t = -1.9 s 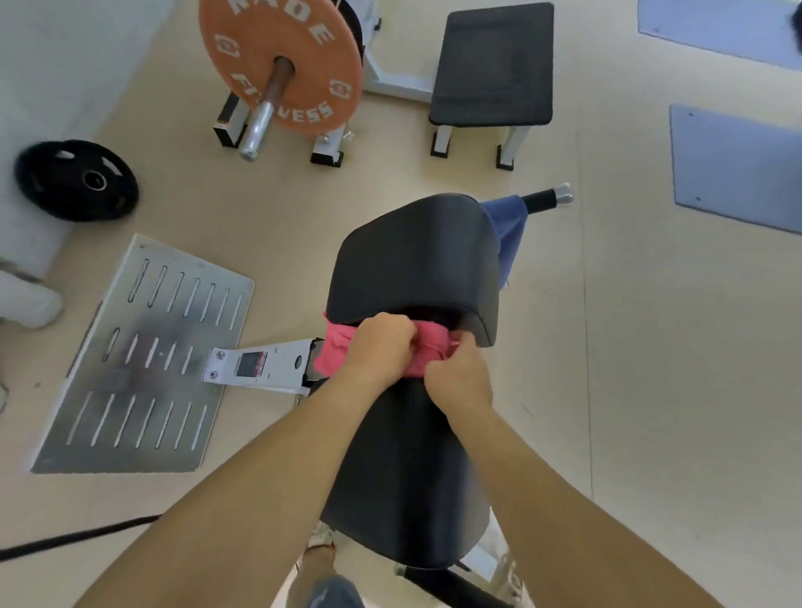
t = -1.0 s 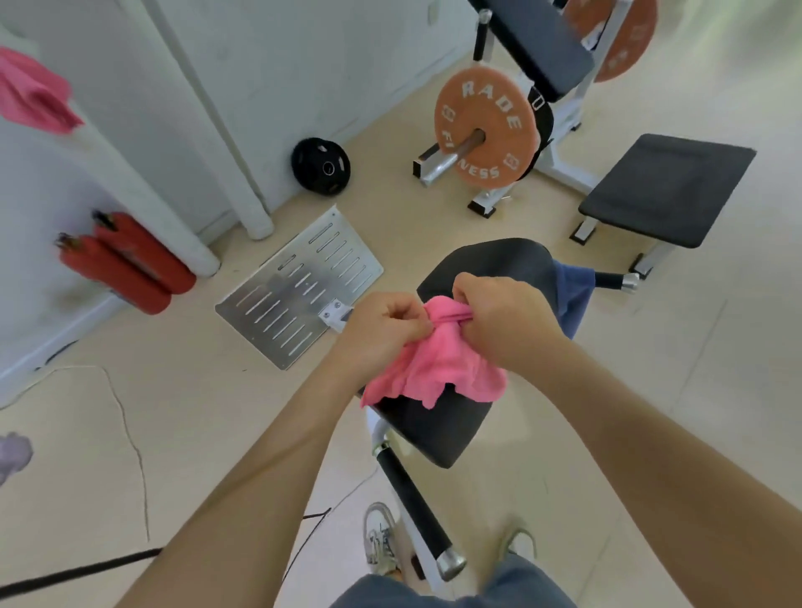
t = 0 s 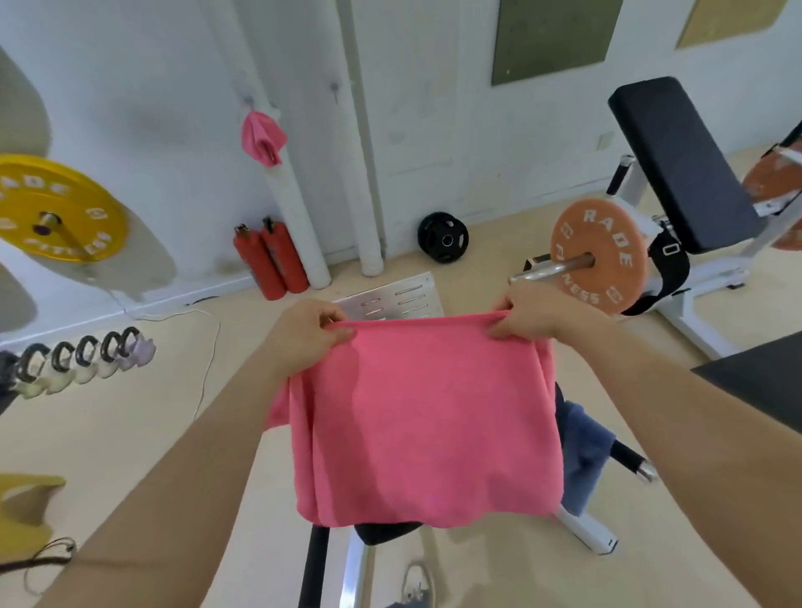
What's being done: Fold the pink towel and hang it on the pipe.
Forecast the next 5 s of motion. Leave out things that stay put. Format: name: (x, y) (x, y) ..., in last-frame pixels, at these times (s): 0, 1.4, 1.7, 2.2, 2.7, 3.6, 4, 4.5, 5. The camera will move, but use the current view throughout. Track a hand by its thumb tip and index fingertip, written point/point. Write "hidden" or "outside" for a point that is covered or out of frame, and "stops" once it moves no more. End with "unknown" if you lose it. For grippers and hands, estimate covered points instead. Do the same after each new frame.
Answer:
pink towel: (426, 420) (447, 392) (450, 394) (458, 391) (472, 378) (518, 353) (532, 355) (548, 320) (550, 301)
left hand: (353, 334)/(350, 337) (516, 390)/(515, 397) (528, 401)/(535, 393) (477, 419)/(473, 409) (449, 418)/(449, 406) (503, 359)/(534, 371) (464, 333)/(462, 328) (534, 292)/(528, 272) (531, 249)/(533, 239)
right hand: (493, 336)/(498, 342) (573, 364)/(567, 372) (539, 368)/(539, 394) (570, 348)/(565, 380) (563, 334)/(549, 344) (540, 341)/(523, 351) (552, 343)/(553, 347) (531, 278)/(518, 270) (529, 254)/(519, 251)

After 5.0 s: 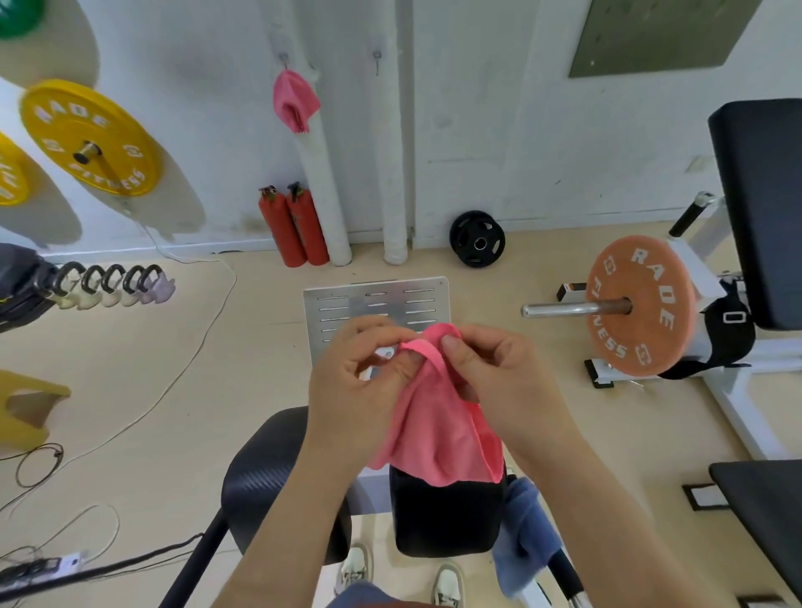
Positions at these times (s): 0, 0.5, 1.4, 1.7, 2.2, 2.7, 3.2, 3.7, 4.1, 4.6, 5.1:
pink towel: (436, 420) (422, 425) (416, 419) (403, 403) (306, 370) (235, 387) (265, 327) (320, 300) (328, 302) (352, 290) (344, 392)
left hand: (427, 342)/(431, 330) (440, 338)/(444, 324) (423, 324)/(433, 299) (375, 296)/(380, 291) (322, 273)/(321, 269) (192, 287)/(190, 286) (210, 222)/(205, 217) (233, 262)/(233, 241) (257, 283)/(256, 266) (283, 283)/(282, 272) (259, 416)/(262, 405)
right hand: (439, 340)/(420, 337) (437, 333)/(427, 321) (427, 338)/(409, 321) (449, 374)/(417, 370) (334, 301)/(348, 305) (341, 348)/(327, 344) (372, 334)/(357, 338) (434, 289)/(418, 296) (440, 264)/(422, 252) (454, 245)/(442, 247) (459, 427)/(435, 425)

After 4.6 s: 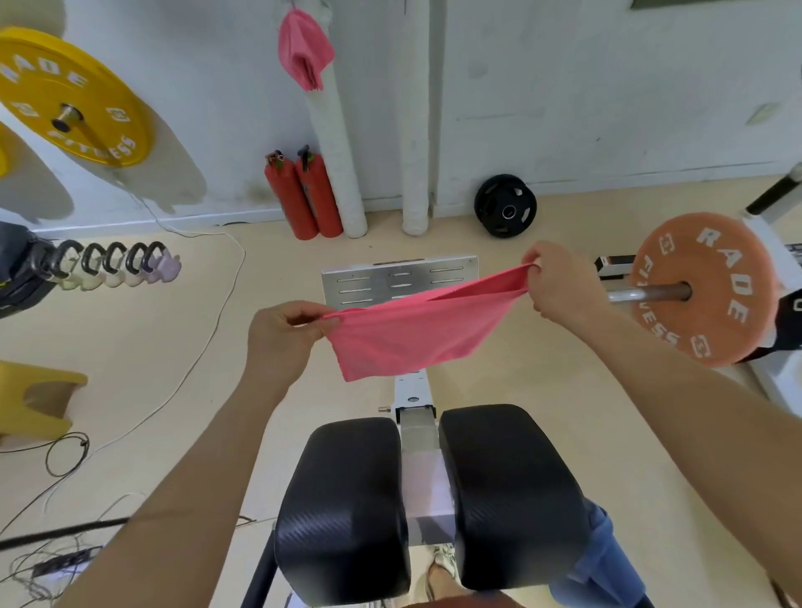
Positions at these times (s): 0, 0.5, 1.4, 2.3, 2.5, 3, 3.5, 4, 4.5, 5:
pink towel: (420, 327) (416, 450) (412, 523) (408, 501) (413, 497) (410, 497) (403, 486) (378, 509) (382, 537) (377, 520)
left hand: (335, 321)/(335, 310) (318, 481)/(323, 474) (315, 604)/(326, 589) (332, 441)/(333, 458) (338, 441)/(342, 442) (342, 439)/(345, 439) (342, 412)/(352, 418) (342, 427)/(349, 412) (357, 474)/(344, 466) (333, 496)/(331, 482)
right hand: (545, 267)/(525, 265) (553, 491)/(526, 489) (506, 587)/(509, 576) (428, 468)/(420, 449) (362, 431)/(361, 420) (354, 432)/(351, 431) (348, 421)/(344, 421) (345, 416)/(341, 411) (345, 420)/(347, 428) (381, 383)/(385, 392)

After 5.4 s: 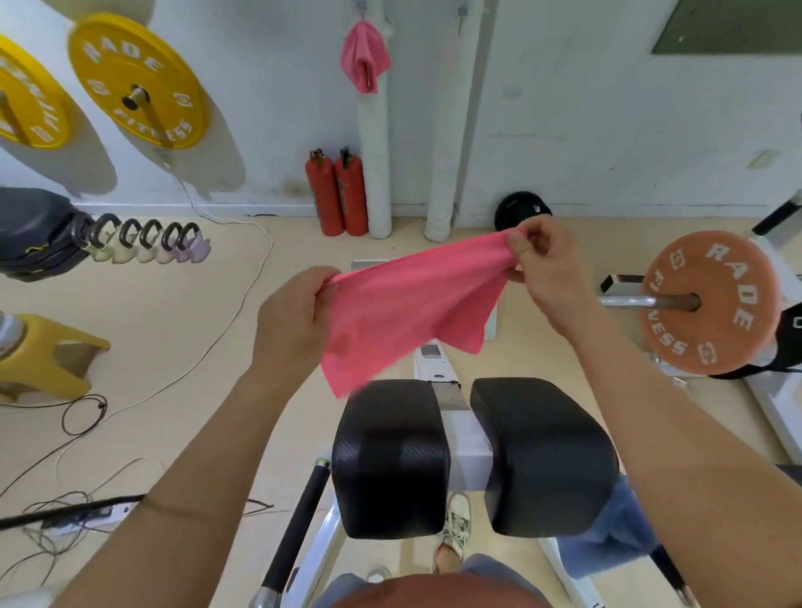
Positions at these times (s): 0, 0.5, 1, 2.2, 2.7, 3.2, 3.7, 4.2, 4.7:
pink towel: (414, 305) (409, 469) (410, 436) (401, 367) (392, 396) (417, 374) (453, 326) (449, 331) (403, 344)
left hand: (327, 285)/(339, 278) (329, 512)/(358, 501) (340, 402)/(343, 404) (402, 302)/(392, 305) (413, 276)/(391, 259) (463, 271)/(372, 268) (385, 214)/(346, 246) (381, 292)/(370, 267) (359, 264)/(364, 239)
right hand: (510, 233)/(510, 242) (514, 486)/(514, 491) (494, 395)/(497, 403) (396, 279)/(392, 292) (399, 273)/(386, 270) (445, 211)/(429, 245) (571, 143)/(539, 188) (498, 241)/(498, 240) (465, 268)/(444, 267)

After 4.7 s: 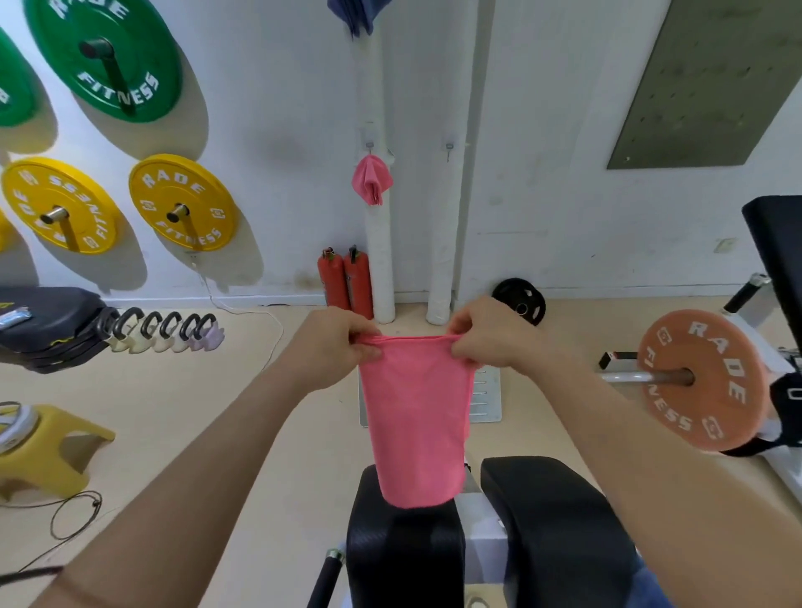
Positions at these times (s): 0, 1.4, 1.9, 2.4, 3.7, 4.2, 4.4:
pink towel: (417, 416) (405, 575) (399, 545) (410, 543) (398, 498) (421, 516) (374, 532)
left hand: (379, 349)/(382, 329) outside outside (387, 509)/(386, 516) (421, 420)/(383, 448) (392, 438)/(397, 406) (389, 434)/(395, 422)
right hand: (465, 350)/(447, 350) outside (430, 578)/(415, 574) (434, 495)/(426, 476) (411, 432)/(411, 378) (437, 449)/(449, 399) (439, 455)/(443, 410)

